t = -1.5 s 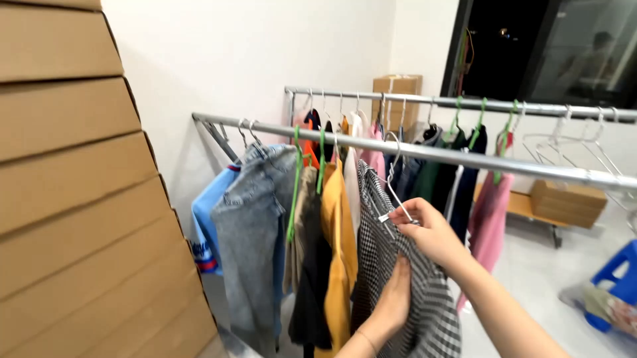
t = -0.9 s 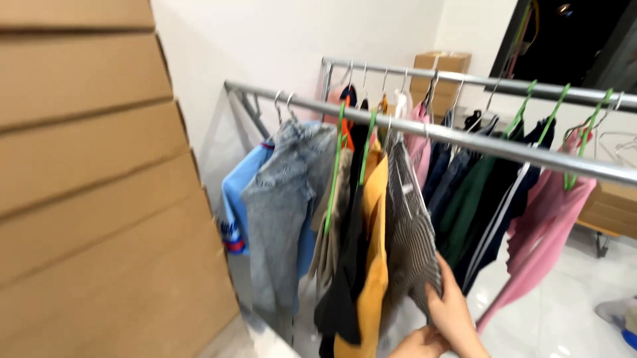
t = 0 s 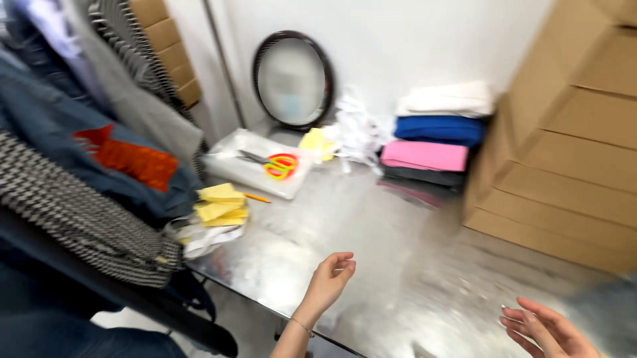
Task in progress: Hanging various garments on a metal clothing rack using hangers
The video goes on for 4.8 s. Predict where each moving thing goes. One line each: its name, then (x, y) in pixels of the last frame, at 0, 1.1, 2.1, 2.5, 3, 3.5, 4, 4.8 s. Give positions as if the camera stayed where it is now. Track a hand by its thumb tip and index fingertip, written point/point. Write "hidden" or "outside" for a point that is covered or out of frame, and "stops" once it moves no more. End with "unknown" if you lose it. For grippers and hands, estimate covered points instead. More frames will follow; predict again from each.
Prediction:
white collared shirt: (446, 100) (446, 100) (428, 144) (468, 243) outside outside outside hidden
left hand: (352, 263)/(354, 258) (319, 133)/(324, 132) (375, 128)/(378, 129) (463, 205)/(481, 237) outside outside outside outside
right hand: (530, 319)/(516, 306) (402, 136)/(409, 137) (442, 151)/(447, 158) (472, 302)/(481, 292) outside outside outside unknown

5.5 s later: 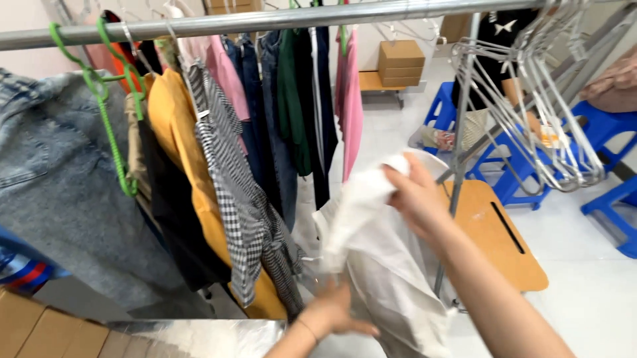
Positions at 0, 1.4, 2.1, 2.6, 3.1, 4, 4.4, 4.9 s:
white collared shirt: (378, 249) (390, 280) (367, 280) (397, 247) (394, 222) (405, 243) (382, 262) (453, 224)
silver wire hanger: hidden hidden hidden hidden (508, 77) (531, 184) (514, 238) (476, 214)
left hand: (375, 336)/(349, 266) (422, 312)/(395, 256) (392, 233)/(399, 227) (366, 232)/(358, 225) (367, 164)/(366, 168) (349, 165)/(354, 152) (343, 189)/(346, 182) (473, 246)/(472, 207)
right hand: (384, 173)/(386, 164) (423, 207)/(411, 209) (413, 252)/(411, 227) (431, 220)/(416, 200) (500, 124)/(528, 116) (605, 245)/(596, 241) (588, 287)/(586, 301) (526, 271)/(521, 280)

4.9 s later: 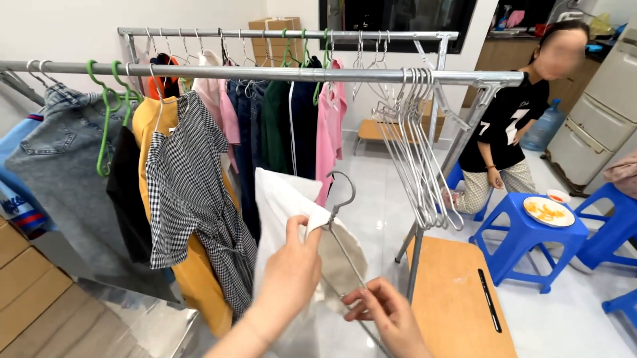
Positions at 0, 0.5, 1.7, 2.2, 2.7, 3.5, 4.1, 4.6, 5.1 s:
white collared shirt: (299, 234) (337, 296) (252, 303) (305, 295) (306, 294) (295, 246) (227, 169) (239, 184) (223, 201)
silver wire hanger: (331, 234) (350, 259) (236, 249) (275, 248) (329, 242) (270, 199) (194, 100) (187, 92) (187, 92)
left hand: (312, 256)/(319, 224) (304, 246)/(288, 248) (161, 253)/(176, 250) (218, 260)/(229, 249) (258, 248)/(256, 247) (275, 237)/(260, 229) (235, 178)/(238, 175) (277, 245)/(275, 234) (291, 305)/(271, 281)
right hand: (363, 293)/(362, 301) (423, 313)/(419, 329) (383, 244)/(390, 259) (371, 309)/(362, 300) (383, 264)/(373, 259) (295, 249)/(295, 248) (216, 138)/(221, 139) (266, 229)/(260, 221) (353, 321)/(342, 312)

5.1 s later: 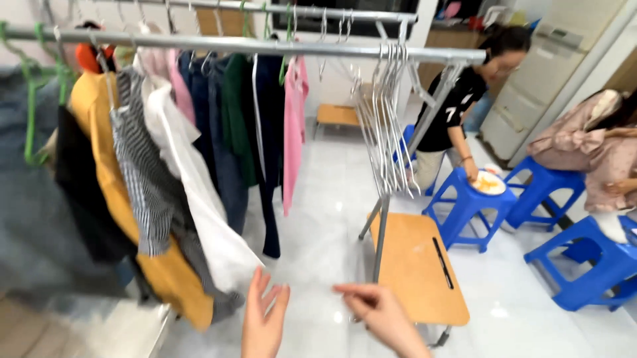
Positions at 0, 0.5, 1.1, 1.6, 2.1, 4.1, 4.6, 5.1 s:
blue sweatshirt with orange stripes and white collar: hidden outside outside outside outside (254, 314) (263, 285) (293, 282)
left hand: (284, 293)/(258, 273) outside unknown
right hand: (347, 300)/(335, 292) (306, 339)/(295, 312) outside outside outside (311, 294)/(305, 267) (320, 264)/(308, 246) (354, 250)/(337, 246)

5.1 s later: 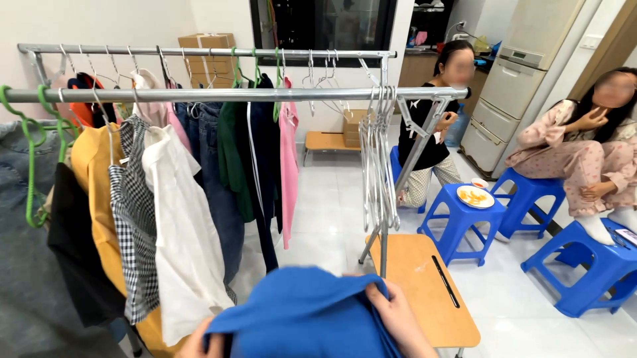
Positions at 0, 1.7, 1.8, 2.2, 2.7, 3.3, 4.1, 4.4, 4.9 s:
blue sweatshirt with orange stripes and white collar: (304, 318) (268, 349) (262, 351) (250, 350) (300, 353) outside outside outside (384, 341)
right hand: (364, 280)/(346, 276) (291, 282)/(287, 308) (277, 278)/(274, 305) (330, 324)/(317, 300) (365, 356)/(364, 329) outside outside (365, 336)/(363, 341) (394, 349)/(387, 305)

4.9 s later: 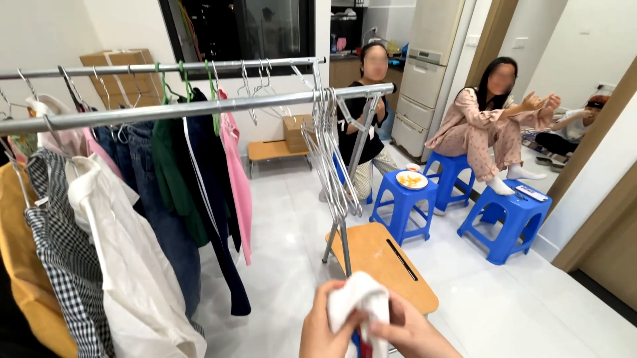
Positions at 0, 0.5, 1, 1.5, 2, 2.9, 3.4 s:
blue sweatshirt with orange stripes and white collar: (358, 318) (373, 302) (364, 295) (310, 281) (263, 296) (235, 308) (255, 276)
silver wire hanger: hidden hidden hidden (322, 159) (315, 187) (316, 275) (309, 276)
left hand: (362, 316)/(346, 288) (314, 282)/(323, 259) (321, 287)/(325, 284) (284, 251)/(283, 256) (229, 264)/(230, 266) (200, 246)/(200, 246) (271, 284)/(272, 269)
right hand: (369, 322)/(355, 284) (404, 278)/(392, 272) (371, 267)/(365, 249) (318, 179)/(329, 184) (320, 207)/(335, 217) (398, 333)/(374, 327) (364, 328)/(342, 315)

